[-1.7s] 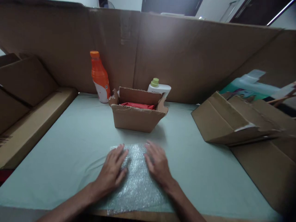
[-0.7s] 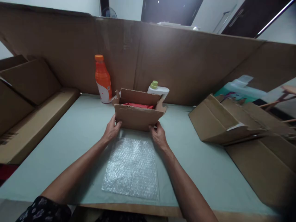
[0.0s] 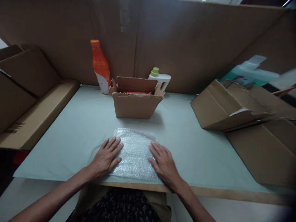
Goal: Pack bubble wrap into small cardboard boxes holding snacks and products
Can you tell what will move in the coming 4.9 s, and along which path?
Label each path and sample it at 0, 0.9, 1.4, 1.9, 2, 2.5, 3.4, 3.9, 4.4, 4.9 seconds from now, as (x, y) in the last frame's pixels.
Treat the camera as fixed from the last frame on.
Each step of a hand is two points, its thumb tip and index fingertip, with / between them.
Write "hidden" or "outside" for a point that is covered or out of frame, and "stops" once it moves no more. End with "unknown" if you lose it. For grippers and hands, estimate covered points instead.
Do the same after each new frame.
square bubble wrap sheet: (135, 155) (134, 154) (135, 150) (136, 150) (136, 151) (125, 152) (122, 151) (121, 150) (121, 152) (126, 152)
left hand: (119, 160)/(124, 146) (116, 152)/(116, 156) (117, 143)/(117, 139) (118, 143)/(119, 131) (118, 141)/(119, 127) (116, 159)/(111, 146) (114, 157)/(115, 145) (115, 165)/(118, 151) (113, 153)/(109, 141) (122, 145)/(122, 142)
right hand: (148, 161)/(145, 149) (152, 169)/(152, 153) (150, 147)/(154, 139) (149, 149)/(151, 138) (148, 149)/(150, 138) (139, 135)/(138, 122) (129, 165)/(131, 150) (126, 162)/(121, 159) (124, 155)/(125, 149) (129, 171)/(129, 143)

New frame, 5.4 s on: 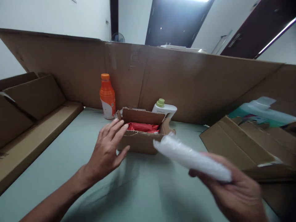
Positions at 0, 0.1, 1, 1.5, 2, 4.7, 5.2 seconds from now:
small cardboard box with red snack packets: (142, 132) (143, 133) (143, 132) (140, 133) (118, 137) hidden hidden
square bubble wrap sheet: (192, 158) (203, 135) (123, 128) (123, 127) (96, 139) hidden hidden
left hand: (125, 147)/(129, 133) (124, 144)/(132, 139) (122, 146)/(129, 143) (128, 144)/(120, 128) (107, 161)/(102, 147) unknown
right hand: (190, 167)/(191, 156) (196, 143)/(198, 134) (123, 130)/(125, 126) (158, 150)/(163, 138) (151, 164)/(152, 154) (113, 217)/(104, 203) outside/(108, 208)

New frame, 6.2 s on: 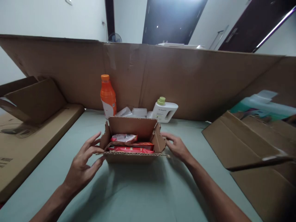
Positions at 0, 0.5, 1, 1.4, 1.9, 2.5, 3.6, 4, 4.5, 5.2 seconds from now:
long bubble wrap strip: hidden (141, 112) (179, 183) (162, 200) (127, 190) (153, 190) (139, 197) (134, 193) (139, 203) outside
left hand: (103, 154)/(104, 150) (103, 169)/(98, 156) (151, 203)/(146, 189) (144, 194)/(141, 190) (110, 203)/(106, 210) (134, 192)/(145, 182) (111, 199)/(111, 178) (95, 203)/(101, 181) (93, 197)/(94, 196) outside/(127, 202)
right hand: (161, 138)/(155, 134) (147, 114)/(146, 113) (192, 191)/(178, 181) (202, 207)/(186, 202) (144, 211)/(135, 197) (151, 207)/(140, 193) (167, 197)/(166, 180) (175, 207)/(170, 188) (176, 205)/(175, 197) outside

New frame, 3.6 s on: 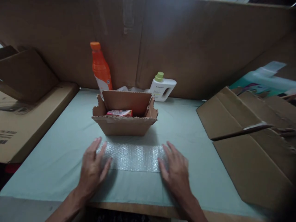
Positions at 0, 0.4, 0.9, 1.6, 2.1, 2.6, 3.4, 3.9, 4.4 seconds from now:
long bubble wrap strip: (133, 157) (130, 156) (133, 162) (131, 184) (132, 165) (130, 159) (128, 166) (153, 167) (136, 98)
left hand: (110, 159)/(109, 144) (98, 163)/(102, 148) (96, 158)/(97, 158) (117, 179)/(123, 160) (119, 174)/(120, 156) (121, 166)/(123, 154) (120, 170)/(119, 158) (117, 151)/(115, 129) (102, 128)/(109, 126)
right hand: (157, 158)/(157, 146) (163, 165)/(161, 153) (164, 163)/(164, 158) (151, 218)/(134, 203) (140, 194)/(134, 183) (137, 177)/(133, 168) (133, 170)/(131, 165) (158, 170)/(153, 163) (143, 100)/(141, 98)

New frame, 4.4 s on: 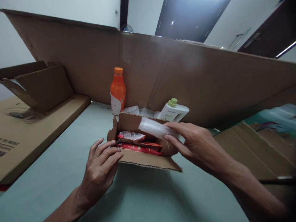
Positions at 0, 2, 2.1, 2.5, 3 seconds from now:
small cardboard box with red, orange and white packets: (142, 144) (114, 143) (122, 141) (148, 165) (146, 166)
long bubble wrap strip: (157, 129) (119, 137) (124, 134) (149, 156) (155, 158)
left hand: (114, 157)/(123, 157) (104, 168)/(105, 152) (105, 170)/(106, 153) (129, 182)/(129, 162) (131, 176)/(127, 158)
right hand: (166, 133)/(162, 129) (139, 175)/(139, 154) (144, 175)/(144, 155) (165, 206)/(170, 174) (175, 216)/(196, 167)

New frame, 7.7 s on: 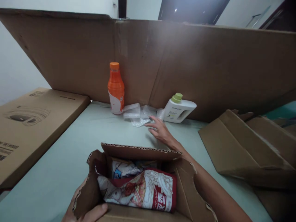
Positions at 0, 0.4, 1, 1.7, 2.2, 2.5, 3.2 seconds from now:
small cardboard box with white and red pouches: hidden hidden (134, 178) (139, 155) (139, 155) (139, 155) (151, 141)
rectangular bubble wrap sheet: (143, 117) (144, 121) (199, 181) (187, 178) (187, 198) outside outside
right hand: (150, 129)/(145, 126) (159, 134)/(152, 129) (198, 216)/(188, 186) (186, 158)/(185, 151) (194, 207)/(188, 201) outside (163, 162)/(165, 154)

